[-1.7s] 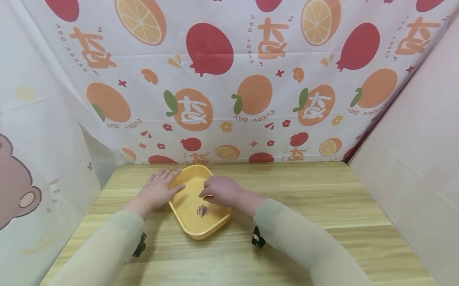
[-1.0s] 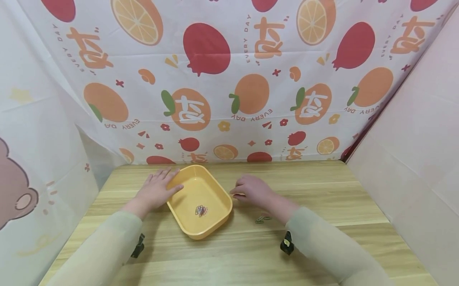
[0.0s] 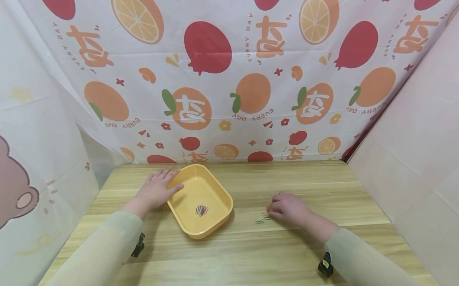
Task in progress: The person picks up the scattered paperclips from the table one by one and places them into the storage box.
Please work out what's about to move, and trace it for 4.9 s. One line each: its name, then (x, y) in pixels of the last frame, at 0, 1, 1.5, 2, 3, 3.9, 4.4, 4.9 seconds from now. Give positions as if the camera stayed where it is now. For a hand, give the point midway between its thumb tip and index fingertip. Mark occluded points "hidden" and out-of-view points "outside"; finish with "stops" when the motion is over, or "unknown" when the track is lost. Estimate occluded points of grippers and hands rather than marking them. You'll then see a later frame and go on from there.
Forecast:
pink paperclip: (265, 214) (265, 214) (265, 215) (266, 215) (267, 214) (263, 201) (250, 190) (232, 188)
right hand: (256, 215) (254, 216) (255, 216) (256, 218) (257, 214) (253, 200) (240, 191) (221, 189)

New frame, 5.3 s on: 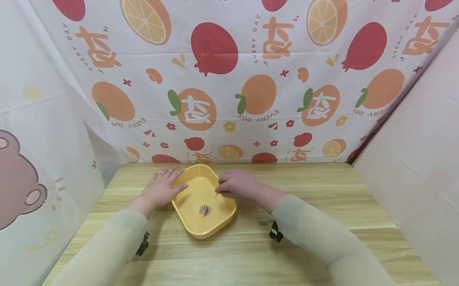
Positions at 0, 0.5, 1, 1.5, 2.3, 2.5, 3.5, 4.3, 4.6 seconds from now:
pink paperclip: (217, 195) (208, 205) (206, 211) stops
right hand: (206, 195) (198, 204) (197, 211) (197, 210) (200, 197) (205, 196) (252, 216) (260, 221) (262, 222)

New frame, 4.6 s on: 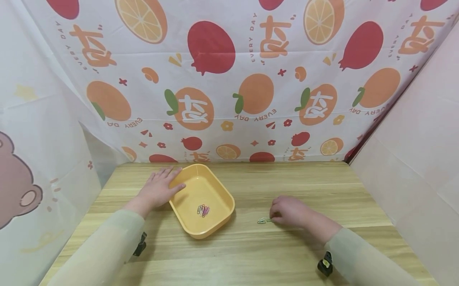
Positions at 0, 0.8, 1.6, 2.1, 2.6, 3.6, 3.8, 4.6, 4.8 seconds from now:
green paperclip: (270, 220) (270, 220) (270, 218) (269, 211) (266, 202) (228, 191) (217, 194) (205, 205) (204, 206)
right hand: (260, 221) (261, 222) (260, 218) (259, 212) (255, 204) (218, 190) (207, 194) (196, 205) (196, 207)

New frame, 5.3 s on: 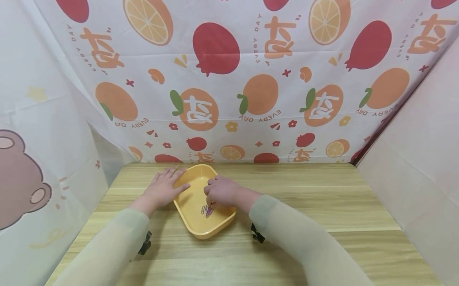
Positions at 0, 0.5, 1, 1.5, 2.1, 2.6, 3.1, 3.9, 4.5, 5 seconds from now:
pale blue paperclip: (265, 221) (265, 221) (265, 221) (265, 221) (265, 221) (265, 221) (266, 220) (267, 219) (264, 213) (254, 200)
right hand: (198, 209) (197, 206) (200, 196) (219, 192) (248, 208) (257, 216) (256, 220) (257, 220) (254, 211) (244, 200)

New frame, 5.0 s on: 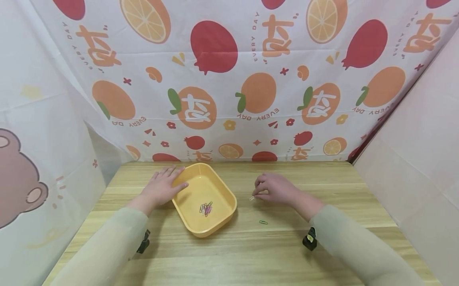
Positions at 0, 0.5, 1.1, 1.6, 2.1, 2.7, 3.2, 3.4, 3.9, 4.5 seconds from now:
pale blue paperclip: (252, 199) (235, 193) (209, 202) (202, 208) stops
right hand: (242, 198) (224, 193) (198, 203) (193, 211) (193, 211) (192, 205) (203, 194) (211, 193) (235, 202) (254, 214)

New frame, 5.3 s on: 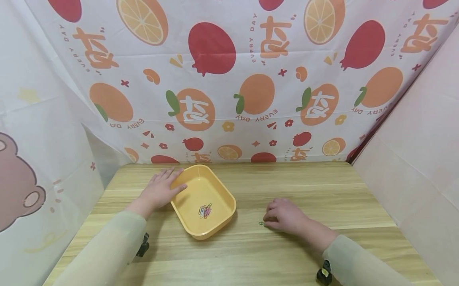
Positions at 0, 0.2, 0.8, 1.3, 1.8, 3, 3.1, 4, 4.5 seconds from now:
green paperclip: (263, 223) (262, 224) (262, 223) (262, 222) (262, 213) (235, 194) (231, 197) (204, 207) (202, 210)
right hand: (252, 225) (252, 225) (252, 226) (252, 223) (251, 215) (225, 196) (220, 197) (195, 210) (194, 211)

